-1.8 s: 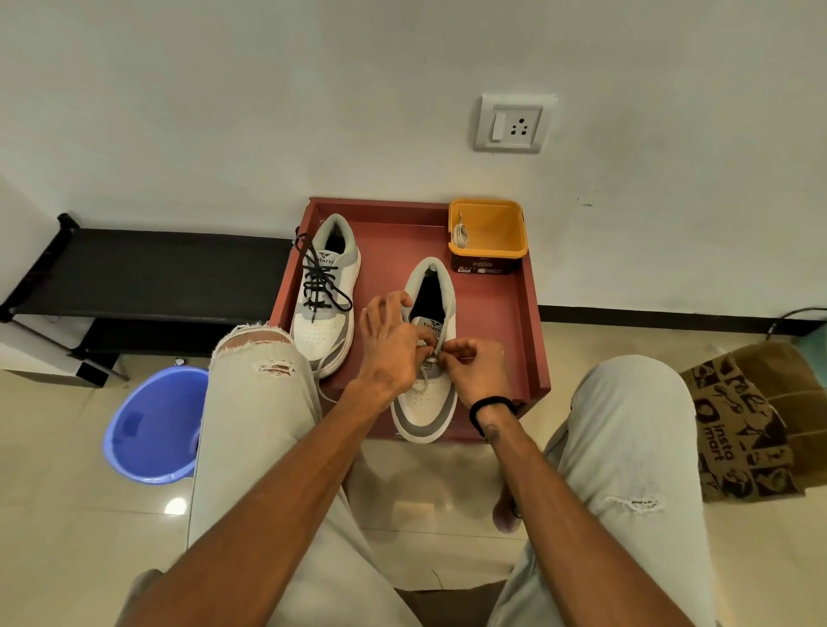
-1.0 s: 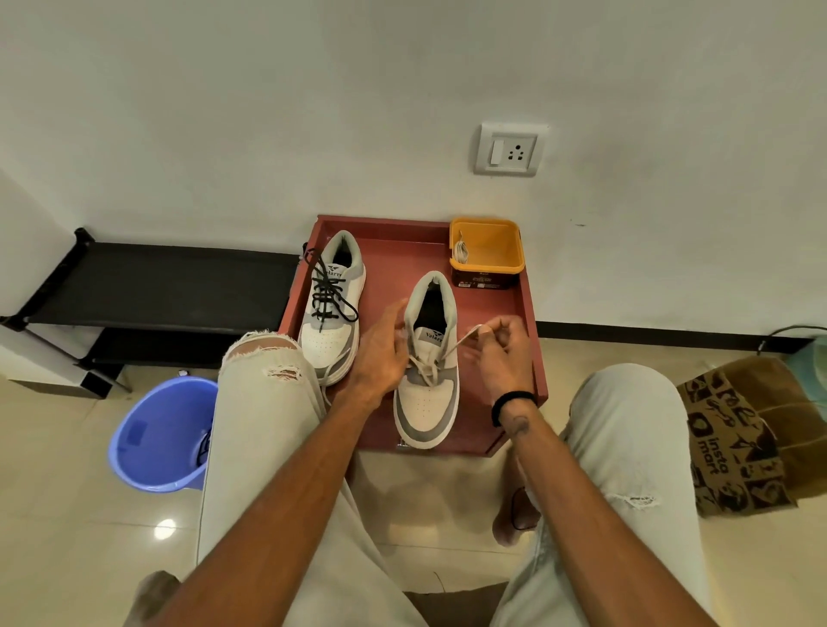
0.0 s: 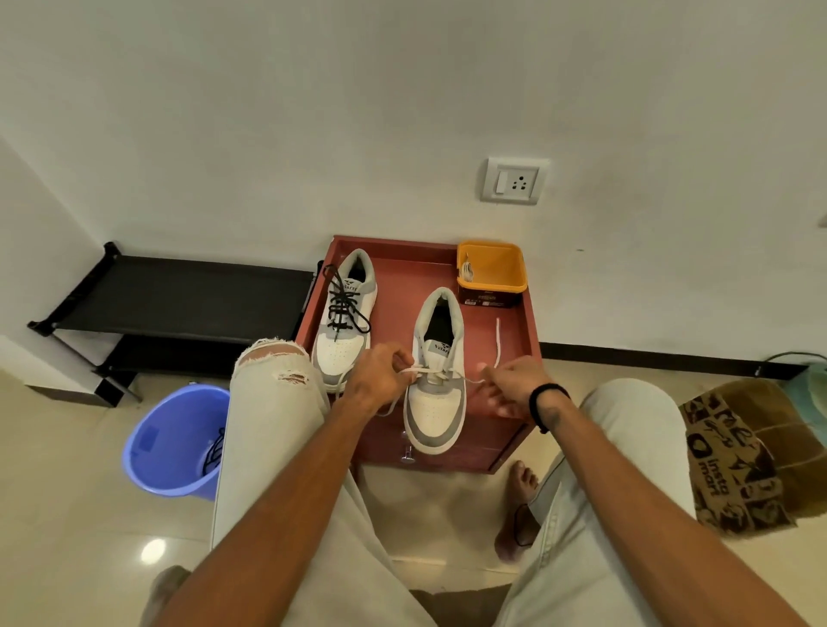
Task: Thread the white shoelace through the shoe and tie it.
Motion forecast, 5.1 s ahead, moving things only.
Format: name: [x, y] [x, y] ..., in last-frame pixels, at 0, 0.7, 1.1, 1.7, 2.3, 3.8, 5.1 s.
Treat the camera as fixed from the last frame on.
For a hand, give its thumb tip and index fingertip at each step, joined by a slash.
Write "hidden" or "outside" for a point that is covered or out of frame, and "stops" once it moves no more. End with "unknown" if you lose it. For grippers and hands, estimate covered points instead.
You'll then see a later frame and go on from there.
white shoelace: [439, 375] [435, 379] [432, 375] [447, 378] [456, 376] [434, 379] [425, 373]
left hand: [414, 376]/[411, 367] [425, 384]/[424, 376] [395, 367]/[404, 355] [420, 372]/[416, 375] [451, 339]/[456, 360] [424, 373]/[423, 367] [385, 346]/[392, 351]
right hand: [480, 368]/[487, 391] [447, 362]/[449, 381] [462, 357]/[457, 361] [520, 333]/[520, 332] [481, 333]/[477, 333] [447, 369]/[442, 367] [429, 389]/[442, 362]

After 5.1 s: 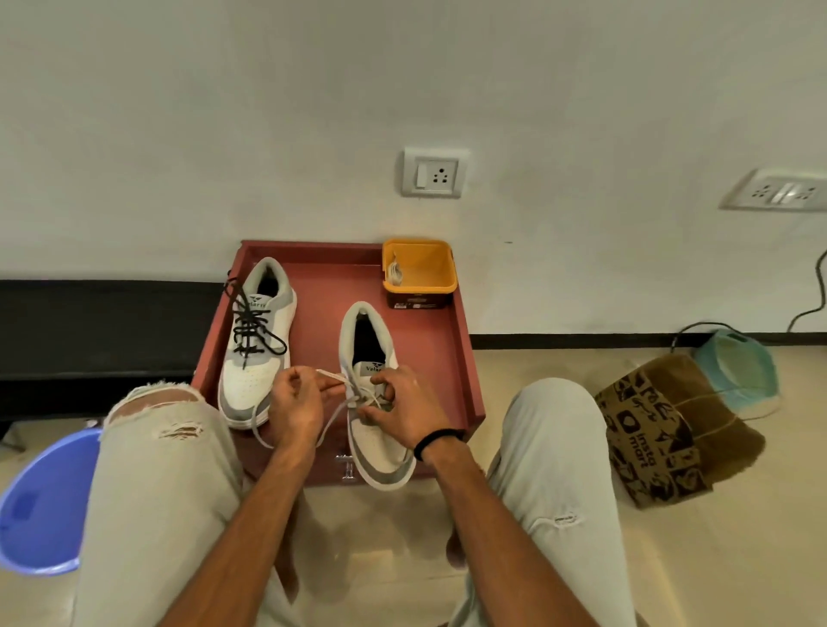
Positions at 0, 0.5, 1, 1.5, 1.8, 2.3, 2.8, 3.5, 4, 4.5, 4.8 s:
left hand: [306, 367]/[315, 372] [292, 364]/[300, 356] [348, 378]/[344, 378] [359, 371]/[351, 372] [364, 378]/[356, 378] [312, 355]/[305, 355] [260, 350]/[258, 350] [332, 418]/[307, 407] [354, 408]/[342, 388] [345, 397]/[351, 382] [363, 392]/[368, 371]
right hand: [359, 410]/[373, 376] [361, 416]/[380, 377] [355, 425]/[373, 382] [357, 423]/[375, 379] [361, 420]/[379, 380] [358, 425]/[379, 383] [358, 424]/[384, 384] [356, 424]/[382, 379] [360, 422]/[383, 381] [372, 412]/[383, 370] [375, 369]/[373, 382]

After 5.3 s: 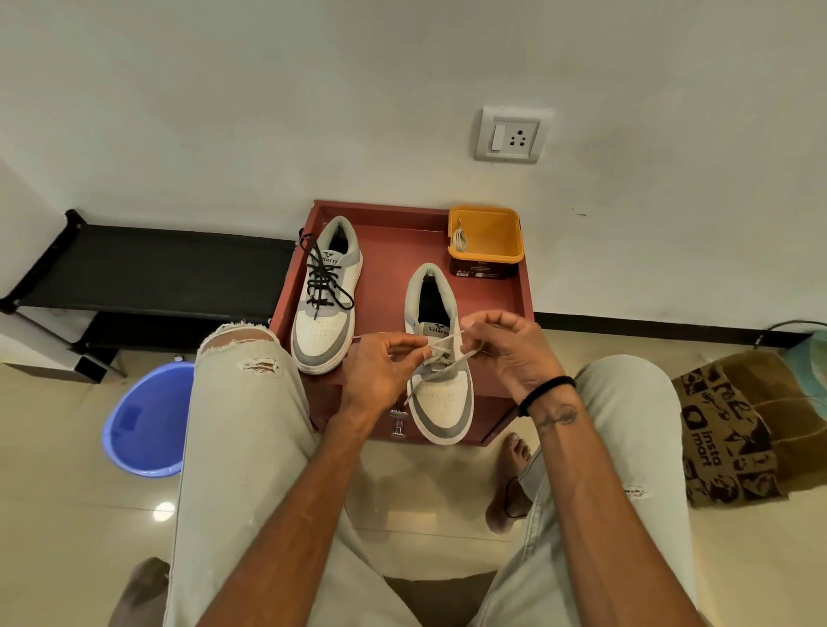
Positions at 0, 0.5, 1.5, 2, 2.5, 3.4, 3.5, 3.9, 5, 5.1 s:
left hand: [429, 350]/[425, 340] [399, 363]/[403, 353] [437, 318]/[436, 300] [444, 300]/[447, 321] [434, 309]/[437, 317] [434, 327]/[434, 321] [432, 330]/[433, 319] [441, 334]/[440, 328] stops
right hand: [463, 329]/[465, 326] [470, 324]/[478, 315] [467, 325]/[464, 306] [446, 306]/[457, 275] [443, 320]/[447, 310] [456, 343]/[442, 317] [460, 345]/[443, 319] [466, 340]/[450, 320] [453, 345]/[454, 304] [453, 346]/[453, 308]

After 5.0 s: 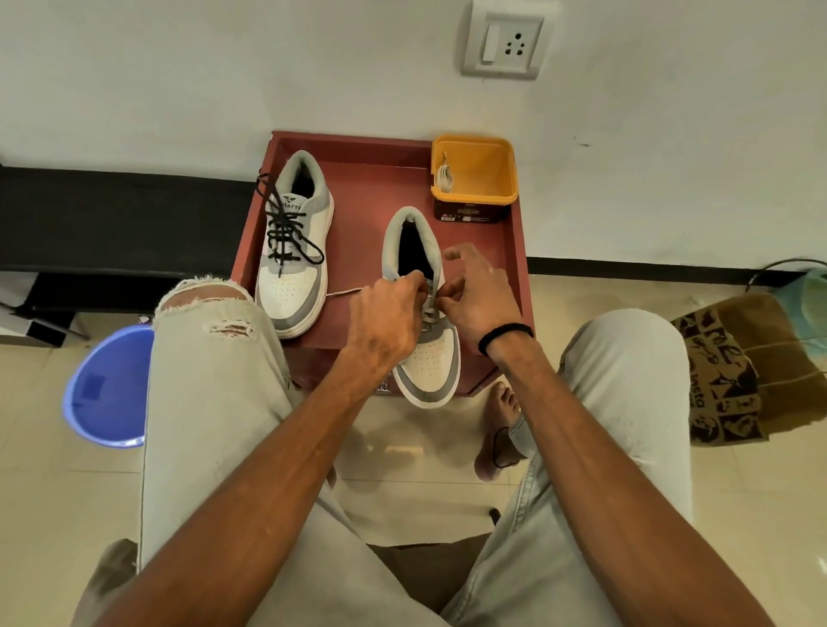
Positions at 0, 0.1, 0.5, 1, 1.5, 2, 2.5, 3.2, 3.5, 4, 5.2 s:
white shoelace: [430, 312] [434, 312] [436, 307] [433, 306] [437, 284] [443, 292] [453, 287] [454, 292] [449, 285] [444, 289] [423, 309]
left hand: [423, 294]/[420, 284] [426, 292]/[423, 282] [426, 293]/[429, 284] [432, 296]/[427, 285] [451, 287]/[430, 274] [446, 275]/[446, 267] [447, 292]/[449, 267] [451, 277]/[458, 255] [428, 280]/[444, 250] [444, 289]/[441, 288] [389, 276]/[397, 311]
right hand: [441, 303]/[443, 256] [442, 304]/[442, 260] [446, 302]/[444, 265] [461, 286]/[457, 255] [446, 273]/[456, 242] [443, 297]/[442, 294] [447, 262]/[447, 264] [447, 291]/[440, 292] [442, 275]/[432, 277] [445, 256]/[439, 250] [457, 292]/[465, 295]

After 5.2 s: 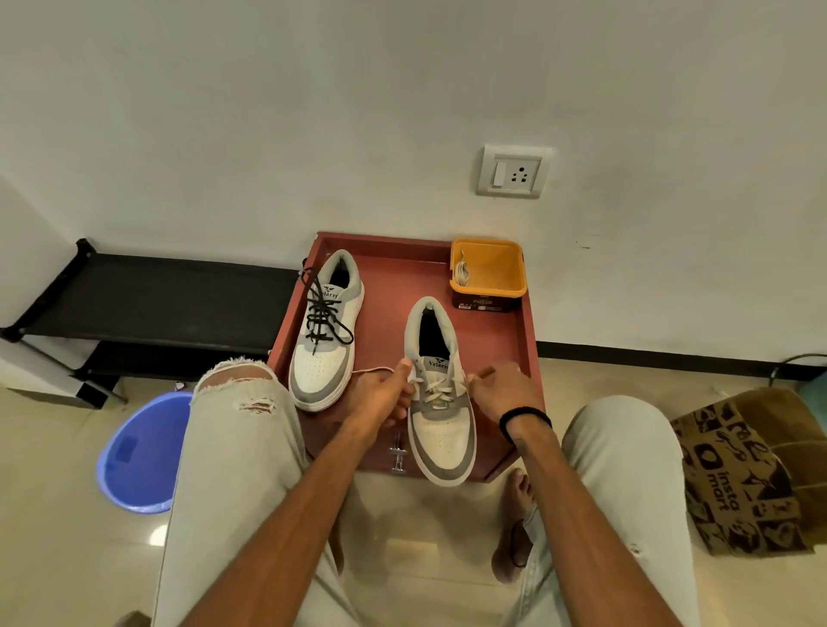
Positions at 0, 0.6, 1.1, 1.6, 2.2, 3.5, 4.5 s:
white shoelace: [437, 390] [435, 387] [430, 379] [441, 387] [432, 384] [425, 381] [409, 373]
left hand: [407, 360]/[413, 392] [410, 369]/[412, 375] [426, 340]/[439, 356] [468, 389]/[467, 400] [427, 370]/[411, 368] [427, 375]/[412, 370] [316, 329]/[324, 327]
right hand: [468, 376]/[475, 379] [464, 357]/[482, 352] [439, 383]/[436, 376] [457, 350]/[454, 342] [439, 364]/[441, 365] [432, 368]/[425, 365] [426, 392]/[438, 369]

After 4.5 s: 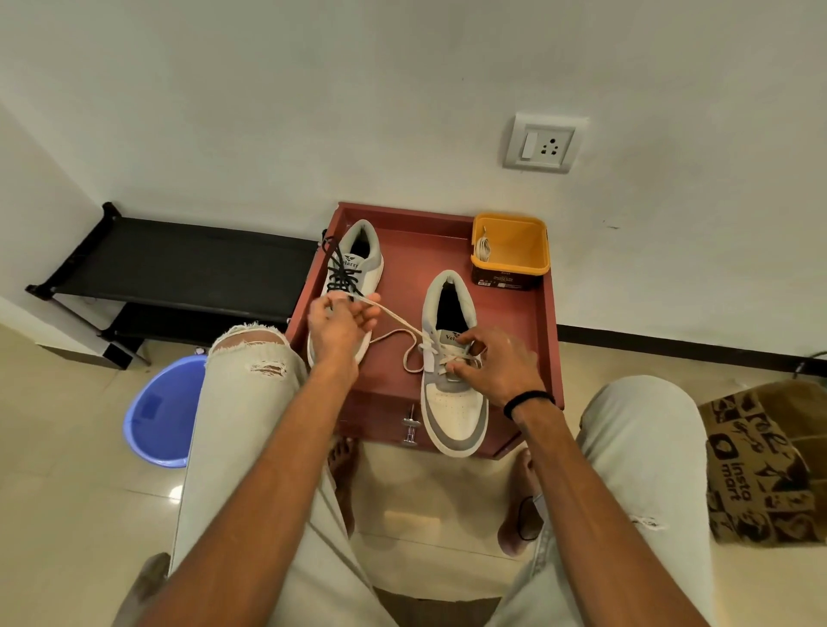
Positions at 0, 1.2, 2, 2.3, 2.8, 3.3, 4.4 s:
white shoelace: [429, 345] [440, 356] [447, 355] [448, 357] [447, 359] [453, 355] [459, 356]
left hand: [339, 296]/[346, 295] [421, 363]/[416, 371] [436, 358]/[431, 352] [443, 357]/[435, 349] [448, 335]/[453, 317] [424, 324]/[415, 329] [459, 337]/[461, 323]
right hand: [445, 364]/[458, 342] [454, 374]/[461, 344] [456, 370]/[461, 342] [456, 371]/[461, 342] [460, 323]/[453, 332] [479, 333]/[482, 327] [471, 345]/[472, 338]

